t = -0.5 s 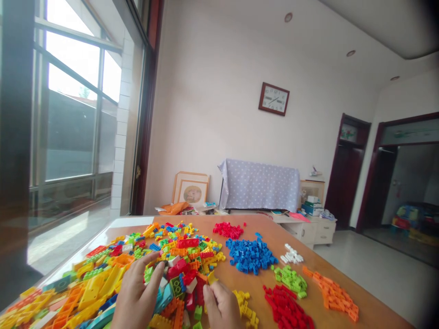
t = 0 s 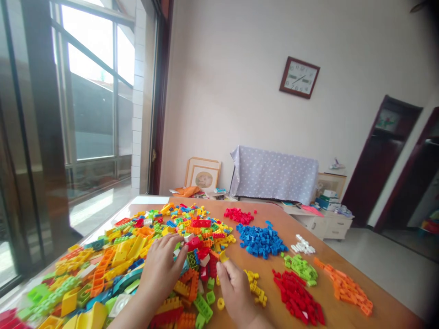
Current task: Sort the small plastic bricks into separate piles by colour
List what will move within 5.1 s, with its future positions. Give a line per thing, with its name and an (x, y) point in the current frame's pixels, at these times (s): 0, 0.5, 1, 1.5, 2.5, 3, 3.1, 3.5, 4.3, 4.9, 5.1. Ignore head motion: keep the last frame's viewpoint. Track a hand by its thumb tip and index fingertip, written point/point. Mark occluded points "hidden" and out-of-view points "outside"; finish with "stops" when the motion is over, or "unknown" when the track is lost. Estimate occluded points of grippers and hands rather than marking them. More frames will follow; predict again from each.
left hand: (187, 249)/(185, 243) (189, 254)/(191, 252) (181, 243)/(182, 241) (151, 238)/(153, 237) (151, 240)/(154, 240) (151, 241)/(153, 240) (151, 241)/(153, 240) (145, 243)/(149, 238) (146, 242)/(152, 236) (146, 237)/(152, 233) (145, 237)/(152, 233)
right hand: (219, 269)/(224, 283) (217, 271)/(217, 282) (193, 225)/(192, 226) (176, 218)/(174, 216) (174, 224)/(172, 222) (175, 219)/(175, 217) (175, 219)/(176, 217) unknown

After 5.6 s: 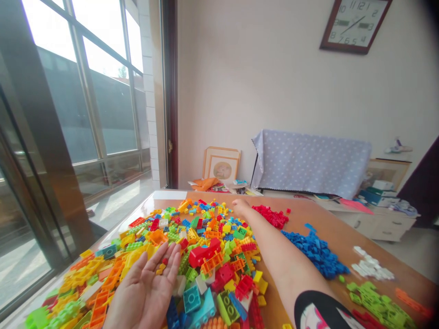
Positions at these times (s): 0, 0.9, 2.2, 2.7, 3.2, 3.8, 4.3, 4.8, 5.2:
left hand: (154, 252)/(164, 243) (155, 253)/(165, 247) (164, 257)/(167, 243) (169, 258)/(170, 250) stops
right hand: (228, 212)/(229, 209) (226, 221)/(226, 215) (182, 244)/(174, 241) (239, 218)/(242, 220) (210, 227)/(208, 227) (226, 230)/(225, 221) (221, 228)/(222, 222) (216, 230)/(215, 223) (220, 230)/(218, 223)

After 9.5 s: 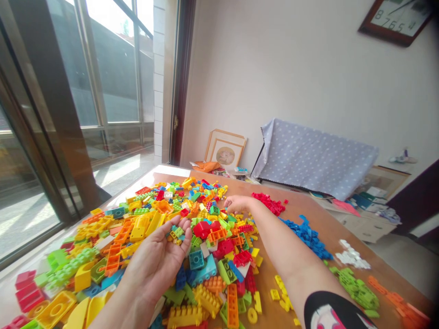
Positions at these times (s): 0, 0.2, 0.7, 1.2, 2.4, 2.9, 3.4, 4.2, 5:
handful of small yellow and turquoise bricks: (177, 235) (177, 235) (177, 235) (176, 236) (180, 231) (180, 229) (187, 226) (247, 262) (288, 310)
left hand: (173, 223)/(177, 216) (174, 223)/(178, 217) (174, 223)/(178, 217) (172, 222)/(178, 217) (166, 222)/(179, 213) (166, 219)/(178, 208) (173, 216)/(185, 206) (234, 244)/(245, 240) (263, 273)/(285, 281)
right hand: (228, 215)/(225, 210) (226, 215)/(222, 209) (225, 206)/(226, 207) (225, 210)/(225, 208) outside outside outside outside outside/(297, 309)

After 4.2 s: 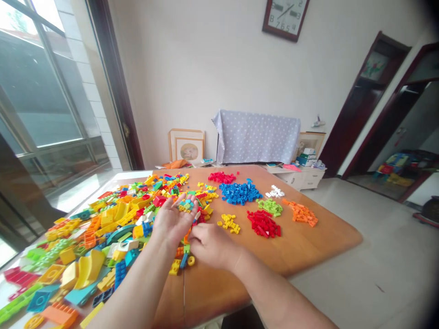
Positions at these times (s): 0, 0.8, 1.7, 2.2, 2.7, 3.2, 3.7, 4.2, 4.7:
handful of small yellow and turquoise bricks: (186, 206) (213, 222) (213, 221) (214, 221) (212, 223) (209, 223) (210, 223) (209, 223) (206, 222)
few small turquoise bricks: hidden hidden hidden hidden (219, 220) (215, 223) (216, 222) (230, 210) (232, 205)
left hand: (174, 198)/(183, 194) (198, 210)/(212, 209) (199, 210)/(211, 209) (200, 211)/(211, 209) (200, 211)/(211, 209) (197, 211)/(209, 210) (200, 212)/(212, 211) (201, 213)/(209, 212) (203, 214)/(206, 212)
right hand: (194, 242)/(193, 247) (221, 228)/(217, 219) (275, 202)/(276, 201) (226, 221)/(224, 209) (221, 225)/(217, 221) (218, 228)/(217, 224) (219, 226)/(218, 223) (229, 213)/(233, 209) (235, 208)/(234, 204)

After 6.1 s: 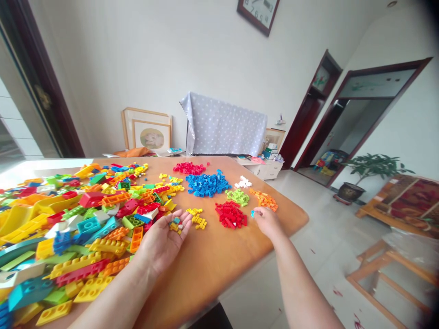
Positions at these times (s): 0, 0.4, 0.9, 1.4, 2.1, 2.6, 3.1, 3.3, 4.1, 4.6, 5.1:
left hand: (175, 216)/(179, 211) (164, 212)/(179, 209) (161, 211)/(178, 209) (165, 211)/(179, 211) (169, 210)/(179, 211) (168, 210)/(179, 211) (169, 210)/(178, 211) (169, 210)/(178, 211) (168, 210)/(177, 211) (167, 210)/(177, 210) (156, 210)/(173, 205)
right hand: (256, 215)/(253, 212) (260, 210)/(258, 207) (223, 213)/(219, 210) (261, 218)/(261, 217) (258, 216)/(257, 217) (261, 220)/(262, 217) (260, 214)/(260, 214) (257, 209)/(260, 215) (257, 212)/(256, 212) (257, 215)/(257, 215) (256, 215)/(259, 215)

